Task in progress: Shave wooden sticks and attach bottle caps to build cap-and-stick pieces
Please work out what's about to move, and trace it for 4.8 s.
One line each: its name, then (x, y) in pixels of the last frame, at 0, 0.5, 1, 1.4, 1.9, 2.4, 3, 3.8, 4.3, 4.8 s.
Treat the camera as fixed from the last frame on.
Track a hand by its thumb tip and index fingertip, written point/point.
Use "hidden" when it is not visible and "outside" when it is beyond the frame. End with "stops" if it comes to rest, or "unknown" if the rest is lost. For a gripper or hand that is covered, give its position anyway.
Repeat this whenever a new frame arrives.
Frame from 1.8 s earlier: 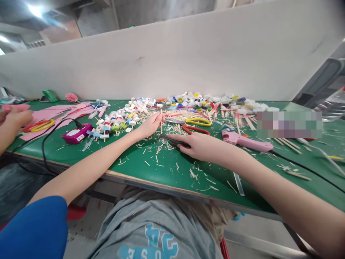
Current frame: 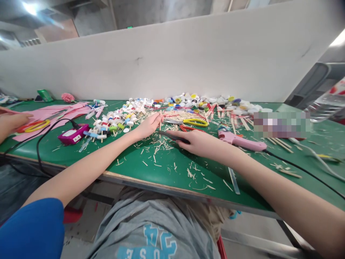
red utility knife: (175, 137) (174, 139) (182, 137) (183, 144) stops
thin wooden stick: (161, 124) (161, 124) (157, 119) (161, 122) (161, 117) (166, 115) (167, 115) (167, 114) (166, 112) (157, 108)
left hand: (162, 115)/(161, 123) (163, 115)/(162, 123) (158, 109)/(157, 117) (161, 113)/(158, 119) (160, 113)/(156, 114) (162, 116)/(156, 117) (163, 116)/(158, 118) (161, 116)/(164, 116) (159, 115)/(164, 112) (155, 111)/(156, 116)
right hand: (179, 142)/(167, 132) (177, 143)/(164, 134) (179, 141)/(170, 135) (183, 128)/(179, 129) (194, 119)/(193, 124) (188, 132)/(187, 130) (186, 134)/(175, 130) (183, 130)/(185, 125) (186, 130)/(189, 125) (183, 123)/(192, 129)

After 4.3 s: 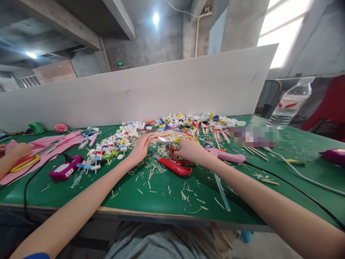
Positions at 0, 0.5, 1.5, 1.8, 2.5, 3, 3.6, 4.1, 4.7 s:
thin wooden stick: (155, 135) (147, 132) (155, 132) (156, 134) (160, 137) (161, 136) (160, 137) (151, 134) hidden
left hand: (149, 139)/(154, 136) (145, 135)/(146, 140) (150, 138)/(151, 143) (152, 138)/(154, 144) (155, 141)/(156, 145) (155, 139)/(155, 142) (155, 142)/(157, 142) (141, 132)/(145, 130) (166, 140)/(156, 141)
right hand: (175, 150)/(177, 145) (171, 145)/(180, 149) (167, 148)/(175, 152) (166, 152)/(175, 153) (165, 152)/(176, 153) (164, 149)/(177, 154) (164, 149)/(178, 155) (177, 148)/(178, 145) (177, 148)/(178, 142)

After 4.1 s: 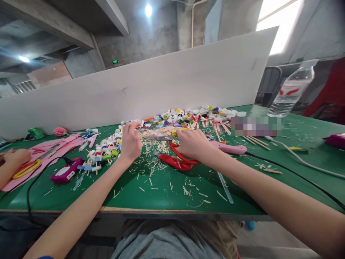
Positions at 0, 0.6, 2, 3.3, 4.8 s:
thin wooden stick: (149, 131) hidden (157, 131) (162, 132) hidden
left hand: (139, 130)/(143, 128) (165, 137)/(155, 138) (160, 135)/(154, 129) (156, 132)/(158, 135) (164, 137)/(155, 141)
right hand: (176, 144)/(178, 140) (177, 143)/(178, 138) (174, 145)/(180, 144) (168, 143)/(178, 140) (177, 147)/(178, 144)

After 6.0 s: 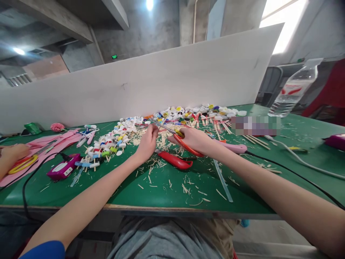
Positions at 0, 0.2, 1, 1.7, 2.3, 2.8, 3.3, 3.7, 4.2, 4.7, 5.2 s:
scissors with yellow and red handles: (177, 137) (178, 136) (177, 135) (171, 143) (178, 134) (174, 136) (176, 134) (177, 130) (170, 145) stops
thin wooden stick: (161, 126) (161, 126) (156, 129) (154, 127) (152, 125) (160, 124) (152, 119) (146, 115) (160, 127) (166, 130) (166, 132)
left hand: (157, 129)/(157, 132) (156, 128)/(158, 131) (151, 125)/(152, 123) (162, 132)/(155, 141) (152, 124)/(150, 124) (157, 127)/(158, 130) (157, 125)/(157, 130) (141, 122)/(143, 127) (155, 129)/(156, 130) (162, 136)/(164, 135) (163, 138)/(163, 139)
right hand: (168, 139)/(182, 141) (168, 140)/(181, 140) (179, 140)/(182, 135) (174, 146)/(177, 145) (169, 135)/(184, 141) (163, 136)/(180, 144) (165, 130)/(165, 141) (171, 127)/(174, 136) (177, 130)/(181, 126) (170, 136)/(172, 138) (175, 139)/(171, 141)

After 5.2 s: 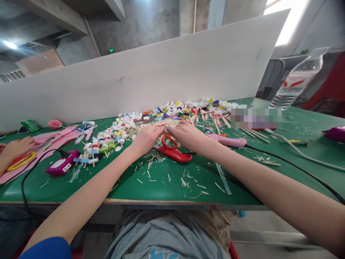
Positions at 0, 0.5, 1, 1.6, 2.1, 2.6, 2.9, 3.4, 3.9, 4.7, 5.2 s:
right hand: (174, 134)/(171, 135) (174, 133)/(173, 136) (170, 133)/(173, 136) (170, 135)/(171, 139) (172, 135)/(169, 134) (173, 134)/(171, 136) (173, 133)/(167, 132) (175, 135)/(171, 137) (178, 133)/(174, 137) (182, 139)/(170, 134) (176, 138)/(171, 131)

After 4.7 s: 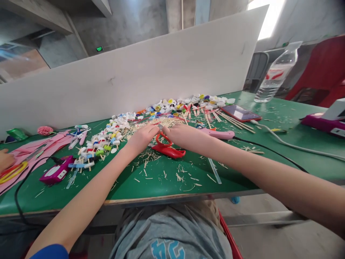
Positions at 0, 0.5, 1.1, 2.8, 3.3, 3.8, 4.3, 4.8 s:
left hand: (156, 133)/(157, 136) (150, 131)/(151, 134) (153, 133)/(154, 134) (146, 129)/(146, 131) (150, 133)/(149, 133) (150, 134)/(149, 135) (160, 134)/(159, 131) (159, 133)/(157, 133)
right hand: (175, 136)/(164, 132) (169, 136)/(164, 129) (165, 141)/(161, 136) unknown

